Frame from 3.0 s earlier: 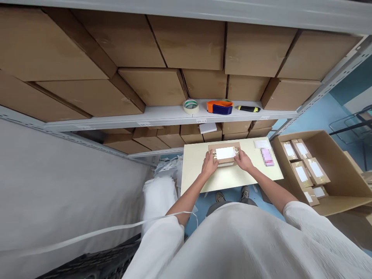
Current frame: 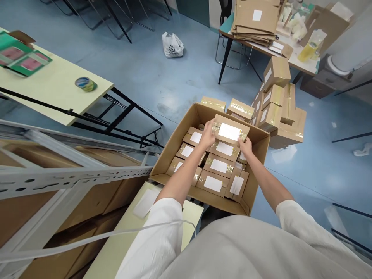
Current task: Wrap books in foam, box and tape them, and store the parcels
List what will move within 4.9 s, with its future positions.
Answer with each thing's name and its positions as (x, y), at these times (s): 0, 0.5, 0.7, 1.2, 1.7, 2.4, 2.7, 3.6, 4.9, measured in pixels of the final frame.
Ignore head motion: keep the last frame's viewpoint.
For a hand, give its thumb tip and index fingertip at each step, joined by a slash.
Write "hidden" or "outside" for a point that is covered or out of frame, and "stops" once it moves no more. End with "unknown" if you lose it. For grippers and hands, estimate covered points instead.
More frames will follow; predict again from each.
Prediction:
small taped cardboard parcel with white label: (230, 132) (221, 127) (214, 125) (205, 126) stops
left hand: (216, 134)/(215, 118) (209, 130)/(207, 118) (205, 136)/(203, 122) (203, 146)/(205, 138) (201, 147)/(204, 140) (207, 154)/(209, 145) (211, 164)/(212, 153) (178, 259)/(173, 242) outside
right hand: (238, 137)/(240, 136) (229, 134)/(233, 134) (224, 132)/(227, 133) (213, 131)/(216, 133) (213, 134)/(215, 135) (222, 146)/(222, 144) (224, 159)/(222, 156) (191, 233)/(185, 231) outside

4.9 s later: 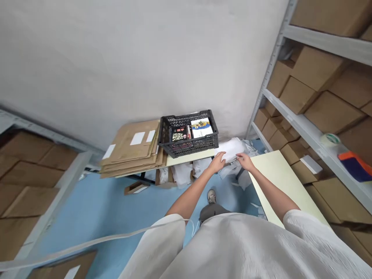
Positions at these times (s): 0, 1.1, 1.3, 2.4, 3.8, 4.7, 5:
black book with red title: (180, 133) (168, 131) (170, 131) (171, 120) (270, 173) (274, 173) (274, 173)
left hand: (224, 160)/(227, 153) (176, 139)/(178, 138) (178, 139)/(178, 138) (171, 127)/(172, 123) (264, 175)/(265, 172) (265, 173)/(270, 174) (264, 176)/(269, 175)
right hand: (238, 158)/(235, 156) (179, 136)/(180, 138) (181, 139)/(181, 139) (181, 125)/(182, 127) (270, 179)/(272, 182) (275, 186)/(275, 185) (273, 181)/(274, 182)

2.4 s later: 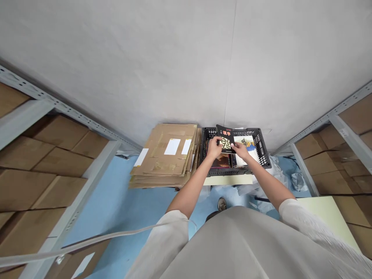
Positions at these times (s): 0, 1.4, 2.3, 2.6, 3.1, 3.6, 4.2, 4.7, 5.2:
black book with red title: (225, 139) (335, 238) (325, 229) (326, 229) (337, 234) (318, 216) (325, 228) (321, 214) (316, 212)
left hand: (220, 144)/(221, 139) (324, 235)/(325, 230) (316, 224)/(320, 225) (314, 228)/(320, 227) (340, 232)/(335, 232) (317, 210)/(315, 206) (318, 225)/(319, 222) unknown
right hand: (231, 144)/(229, 145) (333, 245)/(335, 250) (328, 246)/(325, 242) (327, 239)/(325, 239) (341, 238)/(338, 241) (325, 232)/(323, 230) (331, 236)/(330, 238) (321, 222)/(319, 219) (312, 225)/(311, 218)

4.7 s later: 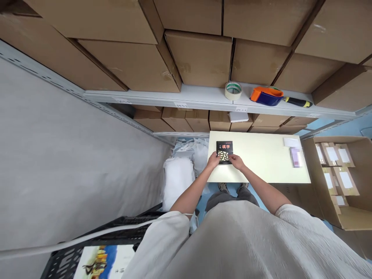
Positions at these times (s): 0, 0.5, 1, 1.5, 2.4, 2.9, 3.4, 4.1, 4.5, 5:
black book with red title: (224, 152) (223, 152) (219, 145) stops
orange and blue tape dispenser: (267, 96) (267, 96) (267, 96) (267, 96) (266, 99) (272, 143) (281, 153) (284, 154) stops
right hand: (229, 158)/(227, 157) (230, 165)/(227, 160) (225, 163)/(222, 154) (244, 142)/(241, 137) (275, 107)/(271, 103) (276, 150)/(275, 148) (282, 159)/(282, 158) (284, 159)/(283, 157) (266, 153)/(263, 152) (220, 167)/(219, 166)

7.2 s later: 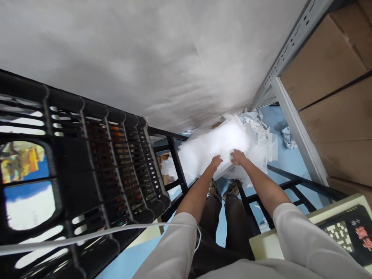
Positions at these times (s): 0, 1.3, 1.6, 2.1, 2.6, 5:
white foam sheet: (220, 146) outside outside (313, 261) (301, 274) (293, 249)
right hand: (232, 161)/(230, 155) outside outside outside outside unknown

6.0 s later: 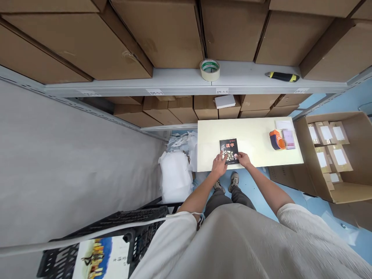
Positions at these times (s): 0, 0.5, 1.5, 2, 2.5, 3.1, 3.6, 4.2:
black book with red title: (229, 151) (230, 151) (229, 151) (229, 151) (229, 148) (239, 142) (227, 140) (223, 144)
white foam sheet: (216, 153) (218, 154) (218, 154) (218, 153) (219, 150) (228, 145) (219, 145) (215, 147)
left hand: (226, 165)/(226, 154) (222, 166)/(226, 156) (221, 165)/(225, 158) (226, 168)/(230, 158) (227, 165)/(230, 155) (245, 154)/(241, 148) (230, 148)/(229, 148) (219, 153)/(216, 149)
right hand: (235, 155)/(235, 155) (247, 154)/(251, 151) (232, 154)/(229, 153) (238, 154)/(237, 151) (235, 150)/(237, 149) (244, 144)/(247, 143) (234, 137)/(232, 143) (233, 149)/(233, 148)

